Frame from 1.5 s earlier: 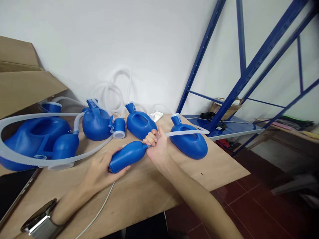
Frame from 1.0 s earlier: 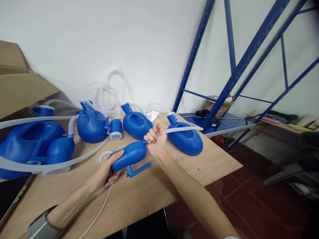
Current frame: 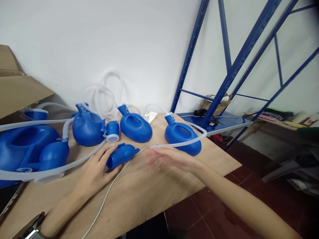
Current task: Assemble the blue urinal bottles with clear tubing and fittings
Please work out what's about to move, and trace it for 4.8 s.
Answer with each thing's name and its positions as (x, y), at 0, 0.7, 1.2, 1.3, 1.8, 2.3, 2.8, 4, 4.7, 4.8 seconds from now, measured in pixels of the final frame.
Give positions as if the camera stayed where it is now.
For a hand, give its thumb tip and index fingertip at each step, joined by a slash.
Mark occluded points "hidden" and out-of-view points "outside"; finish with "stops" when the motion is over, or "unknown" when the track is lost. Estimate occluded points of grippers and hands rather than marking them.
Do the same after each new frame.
small blue urinal funnel with handle: (122, 155) (124, 154) (126, 153) (126, 153) (126, 153) (126, 153) (131, 150) (145, 152) stops
long clear corrugated tube with connector: (188, 142) (188, 142) (186, 148) (187, 149) (187, 150) (188, 150) (187, 150) (187, 153) (192, 158) (192, 158)
blue urinal bottle: (183, 137) (183, 137) (183, 137) (183, 137) (183, 137) (183, 137) (184, 137) (191, 136) (196, 138) (195, 139)
left hand: (118, 162)/(117, 146) (118, 163)/(117, 147) (118, 163)/(118, 147) (118, 163)/(120, 148) (118, 163)/(121, 148) (117, 163)/(120, 148) (117, 161)/(127, 148) (163, 110)/(164, 111) (143, 108)/(141, 107) (138, 115)/(139, 112)
right hand: (152, 143)/(150, 153) (168, 116)/(170, 112) (167, 118)/(172, 115) (167, 118)/(172, 115) (173, 121)/(174, 121) (174, 117)/(172, 117) (170, 116)/(168, 113) (169, 123)/(166, 119) stops

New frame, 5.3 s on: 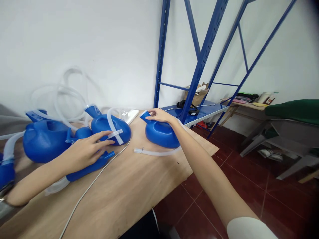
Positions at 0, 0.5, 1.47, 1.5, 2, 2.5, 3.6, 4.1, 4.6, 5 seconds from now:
small blue urinal funnel with handle: (92, 166) (92, 166) (92, 166) (92, 166) (92, 166) (92, 166) (50, 182) (53, 181) (73, 167) (82, 162)
white plastic ring fitting: hidden (143, 116) (144, 114) (144, 113) hidden hidden (52, 184) (52, 181) (68, 169) (76, 164)
left hand: (104, 147)/(115, 144) (133, 119)/(138, 119) (149, 114)/(142, 116) (148, 113)/(141, 117) (142, 111)/(132, 117) (96, 161)/(89, 162) (45, 168)/(76, 158) (42, 162)/(73, 163) (63, 157)/(69, 163) (77, 162)/(79, 158)
right hand: (145, 118)/(144, 115) (145, 119)/(144, 115) (146, 122)/(144, 116) (146, 122)/(144, 116) (145, 128)/(141, 122) unknown

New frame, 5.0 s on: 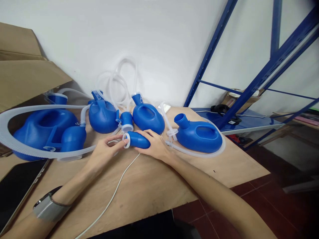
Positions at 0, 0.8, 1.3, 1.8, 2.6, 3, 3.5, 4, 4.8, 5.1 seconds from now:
white plastic ring fitting: (126, 140) (115, 143) hidden hidden hidden hidden hidden hidden (108, 149) (109, 147)
white plastic ring fitting: hidden hidden (119, 141) (120, 133) (126, 142) (127, 142) (126, 143) (124, 146) (125, 142) (124, 146)
left hand: (131, 139)/(126, 136) (122, 142)/(123, 141) (119, 144)/(121, 136) (121, 137)/(119, 138) (129, 148)/(129, 135) (130, 149)/(129, 136) (129, 151)/(127, 135) (128, 154)/(126, 141) (116, 151)/(116, 140) (115, 148)/(115, 140)
right hand: (136, 148)/(137, 131) (135, 150)/(135, 133) (136, 149)/(135, 132) (137, 148)/(136, 131) (138, 152)/(135, 134) (138, 152)/(136, 134) (138, 152)/(136, 134) (136, 155)/(134, 137) (137, 147)/(136, 133) (135, 149)/(134, 132)

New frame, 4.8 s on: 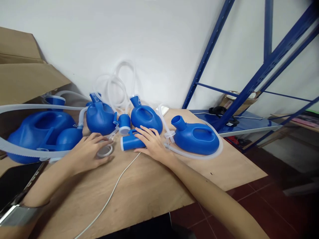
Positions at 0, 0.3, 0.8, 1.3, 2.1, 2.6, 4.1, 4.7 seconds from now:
small blue urinal funnel with handle: (133, 141) (132, 143) (146, 139) stops
white plastic ring fitting: (105, 151) (105, 149) (110, 145) (158, 131) (129, 135) (155, 120) (176, 126) (176, 126)
left hand: (113, 153)/(113, 142) (111, 150)/(112, 142) (121, 148)/(120, 139) (162, 134)/(160, 125) (138, 135)/(133, 134) (158, 123)/(157, 114) (172, 128)/(175, 126) (173, 129)/(177, 124)
right hand: (134, 149)/(133, 135) (132, 151)/(131, 134) (181, 113)/(184, 106) (176, 128)/(178, 121) (176, 128)/(178, 121) (176, 129)/(178, 120) (176, 131)/(176, 122) (176, 131)/(176, 122)

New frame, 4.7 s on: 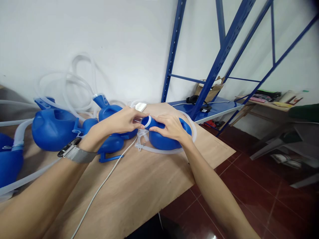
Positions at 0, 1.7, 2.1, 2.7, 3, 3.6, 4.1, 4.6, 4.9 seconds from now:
small blue urinal funnel with handle: (111, 144) (111, 144) (111, 144) (111, 144) (111, 144) (100, 146) (103, 146) (103, 150) (101, 151)
round translucent lid with strap: (55, 175) (55, 175) (59, 169) (63, 160) (74, 142) (79, 138) (84, 142) (85, 149) (82, 155)
right hand: (149, 128)/(149, 118) (149, 130)/(149, 116) (149, 130)/(149, 116) (149, 130)/(149, 116) (148, 131)/(149, 115) (96, 161)/(94, 137) (98, 156)/(97, 139) (99, 153)/(97, 140) (98, 162)/(94, 144)

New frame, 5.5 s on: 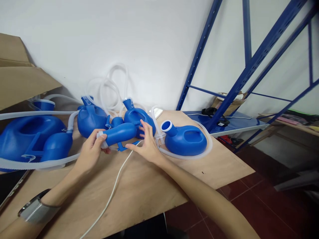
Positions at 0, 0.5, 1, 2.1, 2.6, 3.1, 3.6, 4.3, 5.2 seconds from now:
small blue urinal funnel with handle: (121, 133) (122, 148) (120, 149) (130, 138) (126, 139) (125, 139) (126, 137) (127, 142) (123, 147)
white plastic ring fitting: (104, 139) hidden hidden (118, 136) hidden hidden hidden hidden hidden
round translucent lid with strap: (101, 139) (103, 150) (100, 152) (116, 136) (115, 138) (113, 140) (112, 141) (114, 145) (108, 146)
left hand: (107, 133)/(108, 134) (108, 142)/(112, 142) (104, 139)/(111, 138) (124, 145)/(116, 128) unknown
right hand: (125, 147)/(139, 119) (124, 147)/(125, 135) (119, 158)/(122, 142) (137, 131)/(135, 130) (136, 129)/(133, 132) (125, 147)/(126, 146) (123, 150)/(131, 143) (125, 151)/(129, 149) (125, 152)/(132, 156)

